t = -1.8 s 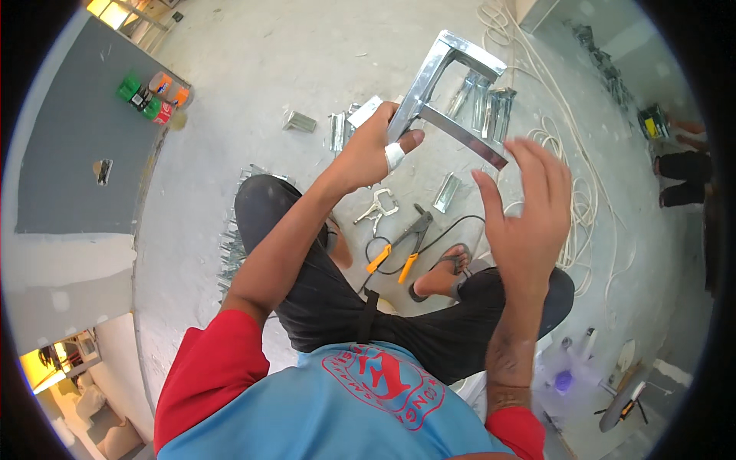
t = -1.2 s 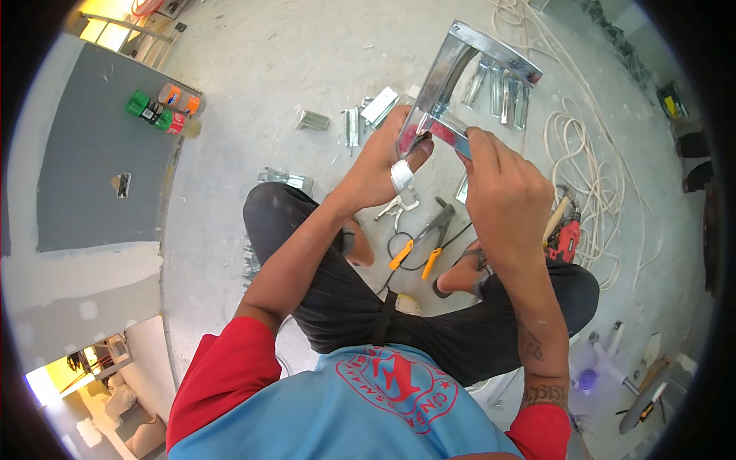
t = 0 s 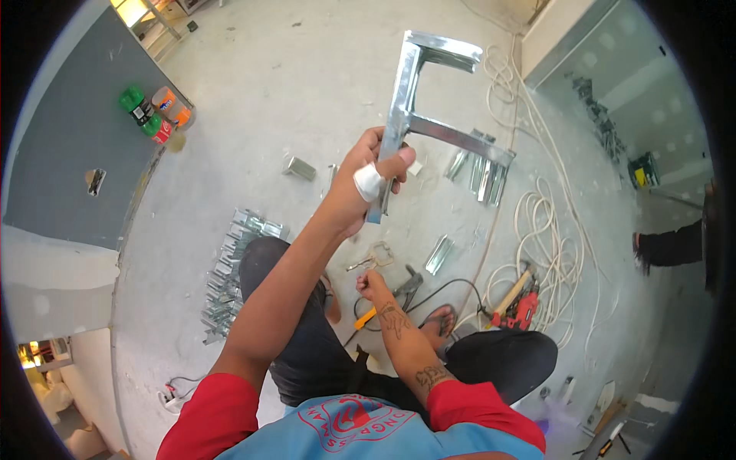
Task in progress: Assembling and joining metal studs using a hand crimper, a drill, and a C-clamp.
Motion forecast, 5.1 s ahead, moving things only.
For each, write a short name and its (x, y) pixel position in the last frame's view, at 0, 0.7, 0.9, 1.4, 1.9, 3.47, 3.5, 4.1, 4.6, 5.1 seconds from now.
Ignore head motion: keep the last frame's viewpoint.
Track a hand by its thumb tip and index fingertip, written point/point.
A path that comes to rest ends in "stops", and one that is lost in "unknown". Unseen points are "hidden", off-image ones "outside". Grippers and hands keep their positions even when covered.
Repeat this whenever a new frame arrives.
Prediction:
F-shaped metal stud assembly: (412, 120) (447, 149) (461, 176) (454, 174) (420, 188) (469, 231) (469, 232) (458, 210) (449, 205) (471, 230)
metal locking C-clamp pliers: (373, 258) (482, 258) (467, 248) (530, 259) (568, 226) (586, 229) (588, 230) (601, 232) (587, 236) (584, 233)
left hand: (413, 147)/(405, 138) (437, 169)/(426, 148) (448, 195)/(437, 179) (459, 217)/(448, 179) (469, 227)/(462, 188) (491, 279)/(489, 247) (490, 281)/(490, 246) (478, 248)/(474, 222) (423, 188)/(464, 211) (449, 203)/(478, 230)
right hand: (363, 270)/(363, 272) (474, 282)/(470, 261) (456, 272)/(447, 263) (510, 269)/(505, 265) (561, 244)/(551, 245) (542, 235)/(547, 243) (545, 235)/(548, 242) (574, 235)/(566, 230) (572, 238)/(554, 244) (515, 236)/(535, 225)

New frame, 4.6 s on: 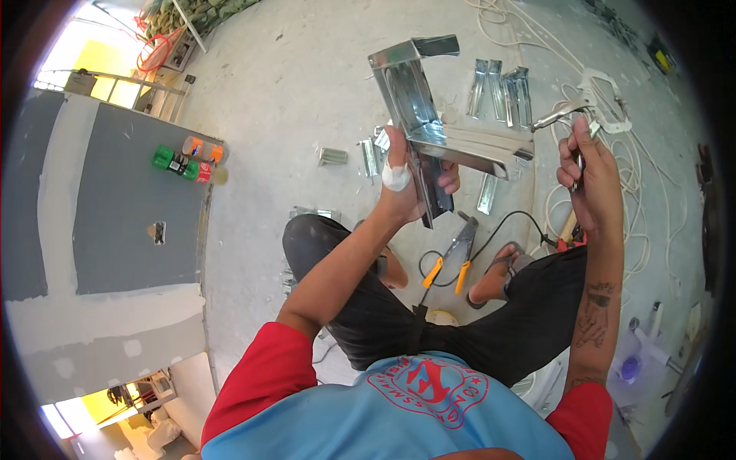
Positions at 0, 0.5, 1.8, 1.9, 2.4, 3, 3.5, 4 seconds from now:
F-shaped metal stud assembly: (425, 131) (463, 148) (444, 145) (445, 144) (377, 103) (333, 95) (368, 88) (418, 106)
metal locking C-clamp pliers: (587, 107) (580, 104) (574, 124) (574, 122) (560, 122) (552, 121) (517, 87) (483, 125)
left hand: (387, 126)/(449, 132) (426, 130)/(480, 148) (418, 138)/(457, 153) (424, 139)/(452, 150) (365, 105)/(380, 107) (329, 100)/(339, 78) (361, 97)/(365, 84) (395, 101)/(421, 106)
right hand: (578, 119)/(565, 134) (505, 136)/(532, 120) (507, 124)/(521, 122) (507, 125)/(517, 118) (551, 132)/(543, 137) (563, 144)/(543, 142) (549, 108)/(549, 106) (508, 141)/(516, 155)

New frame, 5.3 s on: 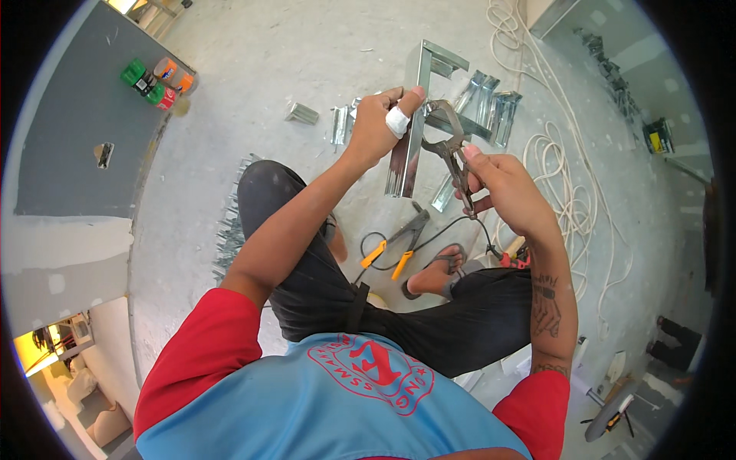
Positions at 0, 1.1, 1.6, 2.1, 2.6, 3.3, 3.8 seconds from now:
F-shaped metal stud assembly: (427, 110) (416, 102) (417, 92) (410, 90) (413, 93) (420, 98) (439, 111)
metal locking C-clamp pliers: (451, 151) (445, 136) (449, 129) (439, 130) (439, 130) (441, 139) (426, 154)
left hand: (421, 91)/(417, 111) (399, 80)/(407, 107) (397, 76)/(412, 70) (388, 71)/(408, 87) (397, 72)/(413, 91) (403, 73)/(411, 100) (405, 87)/(427, 119)
right hand: (469, 143)/(471, 189) (434, 161)/(462, 176) (454, 148)/(470, 153) (435, 153)/(451, 144) (433, 156)/(448, 143) (435, 169)/(445, 155) (484, 120)/(465, 127)

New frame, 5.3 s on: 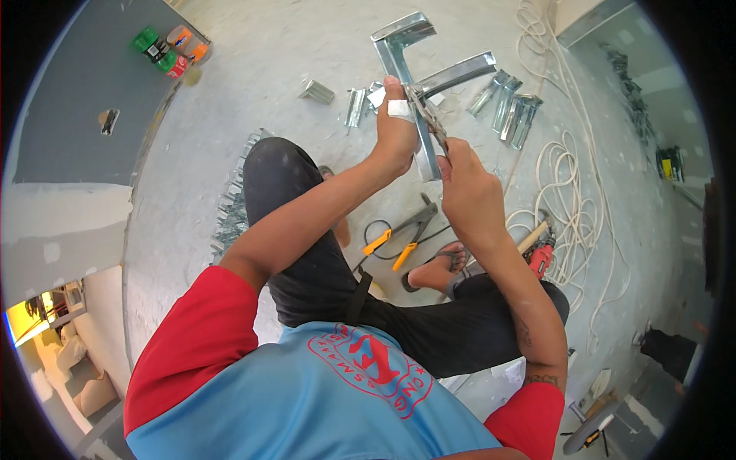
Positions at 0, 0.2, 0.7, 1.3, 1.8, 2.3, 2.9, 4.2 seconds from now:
F-shaped metal stud assembly: (419, 91) (412, 91) (429, 95) (425, 97) (427, 94) stops
metal locking C-clamp pliers: (432, 124) (435, 122) (456, 118) (453, 119) (454, 120) (459, 120) (462, 118) (443, 143)
left hand: (390, 76)/(421, 93) (388, 78)/(415, 91) (417, 66)/(440, 84) (412, 66)/(425, 82) (417, 67)/(427, 81) (425, 67)/(432, 77) (421, 58)/(426, 71) (413, 61)/(428, 75)
right hand: (449, 163)/(450, 150) (444, 157)/(452, 153) (461, 145)/(474, 137) (458, 146)/(466, 139) (456, 148)/(467, 138) (464, 133)/(463, 140) (465, 127)/(457, 147) (511, 116)/(470, 129)

